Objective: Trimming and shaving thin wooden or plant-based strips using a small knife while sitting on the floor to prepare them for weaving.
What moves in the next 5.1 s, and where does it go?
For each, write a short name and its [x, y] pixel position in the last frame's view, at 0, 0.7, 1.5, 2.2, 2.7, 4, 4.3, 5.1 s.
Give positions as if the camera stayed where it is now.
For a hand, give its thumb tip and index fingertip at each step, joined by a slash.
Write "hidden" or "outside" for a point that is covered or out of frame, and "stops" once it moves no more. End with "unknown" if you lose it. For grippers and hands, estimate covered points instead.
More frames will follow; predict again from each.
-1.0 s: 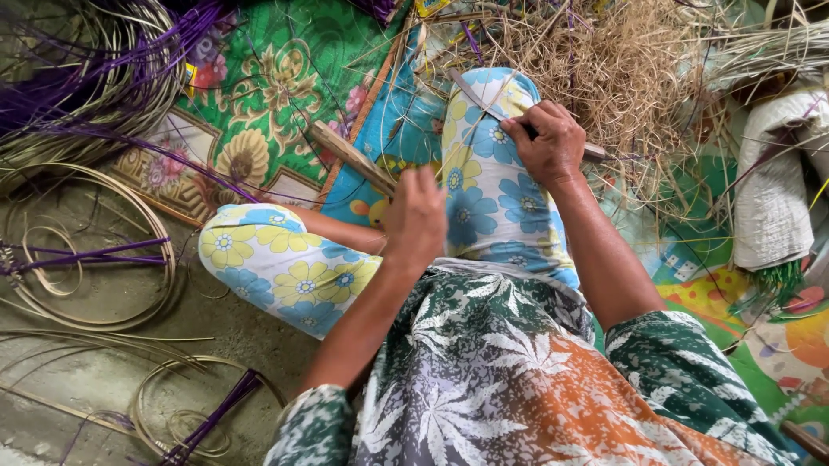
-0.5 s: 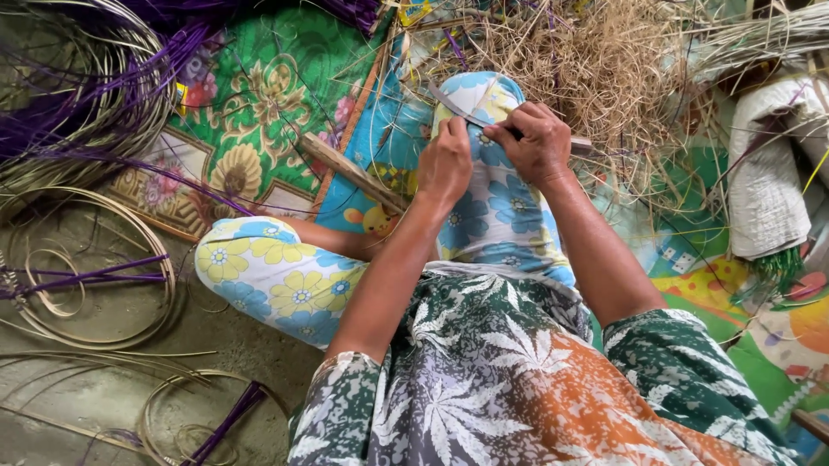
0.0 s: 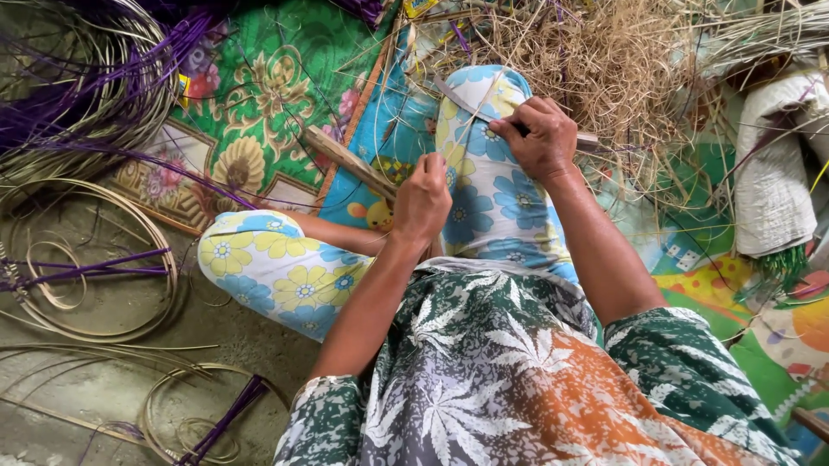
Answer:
small knife with wooden handle: [510, 126] [514, 122] [582, 106] [514, 127] [510, 123] [555, 113] [510, 130] [511, 128]
thin tan plant strip: [468, 129] [424, 195] [423, 167] [471, 118] [452, 145] [416, 194] [480, 99] [498, 87]
left hand: [440, 168]/[442, 167] [384, 260]/[387, 259] [381, 250]/[383, 247] [449, 148]/[451, 146] [432, 185]/[429, 184] [398, 234]/[400, 232] [444, 169]/[446, 174] [436, 184]/[435, 189]
right hand: [491, 122]/[512, 126] [495, 118]/[516, 124] [559, 83]/[562, 96] [496, 120]/[504, 121] [494, 117]/[506, 120] [535, 94]/[536, 94] [494, 125]/[499, 121] [495, 123]/[502, 121]

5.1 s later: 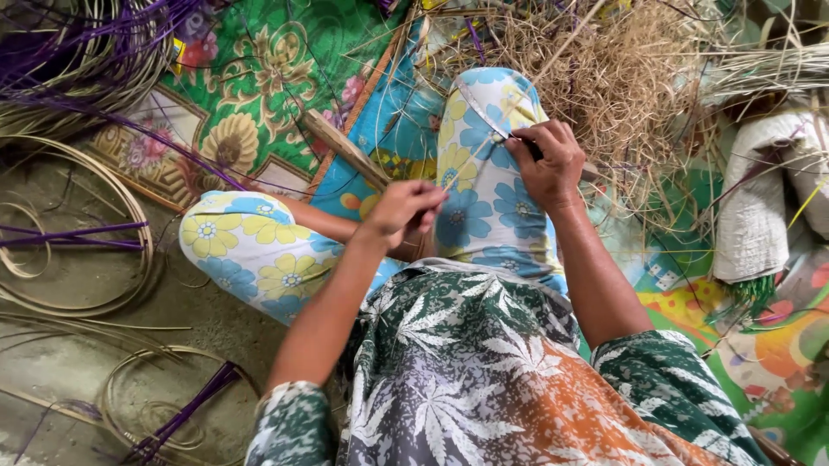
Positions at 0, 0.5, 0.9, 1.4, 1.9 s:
thin tan plant strip: [516, 101] [525, 85] [510, 98] [479, 137] [472, 150]
left hand: [443, 191]/[441, 196] [476, 144]/[475, 148] [453, 168]/[453, 170] [387, 248]/[389, 250] [370, 281]/[382, 279]

